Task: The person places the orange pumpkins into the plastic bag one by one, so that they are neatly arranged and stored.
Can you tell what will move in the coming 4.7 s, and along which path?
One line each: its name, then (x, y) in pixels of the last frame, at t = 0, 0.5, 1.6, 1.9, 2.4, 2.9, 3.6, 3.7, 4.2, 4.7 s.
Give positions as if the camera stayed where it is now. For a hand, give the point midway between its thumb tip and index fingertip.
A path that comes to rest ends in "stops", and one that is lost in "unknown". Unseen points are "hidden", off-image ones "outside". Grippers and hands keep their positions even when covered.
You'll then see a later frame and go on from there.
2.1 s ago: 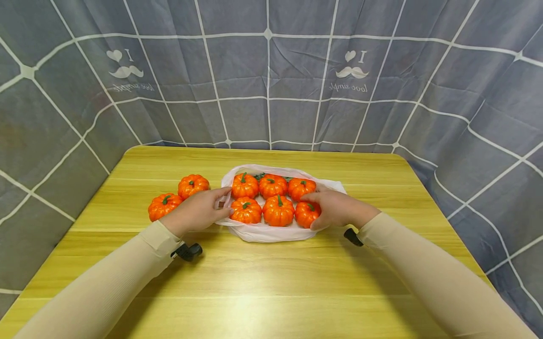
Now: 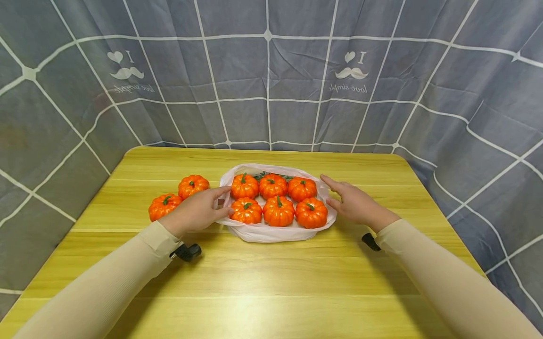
small orange pumpkin: (165, 207) (165, 207) (170, 208) (171, 209) (171, 207) (172, 207) (171, 207) (171, 206) (178, 185) (231, 179)
left hand: (229, 198) (222, 188) (174, 202) (175, 204) (175, 206) (176, 206) (175, 204) (175, 202) (183, 182) (233, 176)

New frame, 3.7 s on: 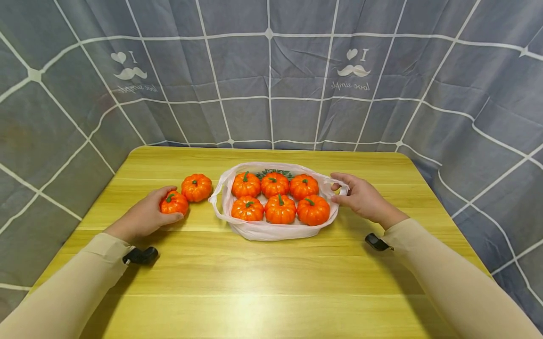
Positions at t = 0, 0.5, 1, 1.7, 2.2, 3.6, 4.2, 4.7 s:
small orange pumpkin: (174, 204) (181, 184) (233, 178) (263, 184) stops
left hand: (177, 201) (185, 181) (234, 175) (266, 182) (267, 183) (266, 178) (218, 160) (200, 182)

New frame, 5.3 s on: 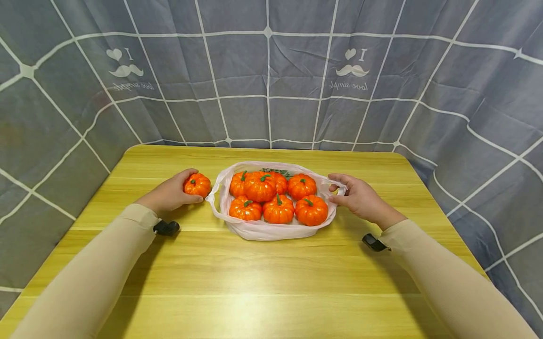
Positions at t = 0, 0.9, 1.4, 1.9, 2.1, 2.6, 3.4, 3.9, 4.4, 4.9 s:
small orange pumpkin: (197, 186) (197, 187) (197, 186) (197, 185) (191, 176) (226, 158) (296, 170) (300, 180) (301, 185) (302, 186)
left hand: (198, 185) (198, 185) (198, 185) (197, 184) (192, 174) (227, 156) (296, 170) (300, 181) (299, 186) (298, 186)

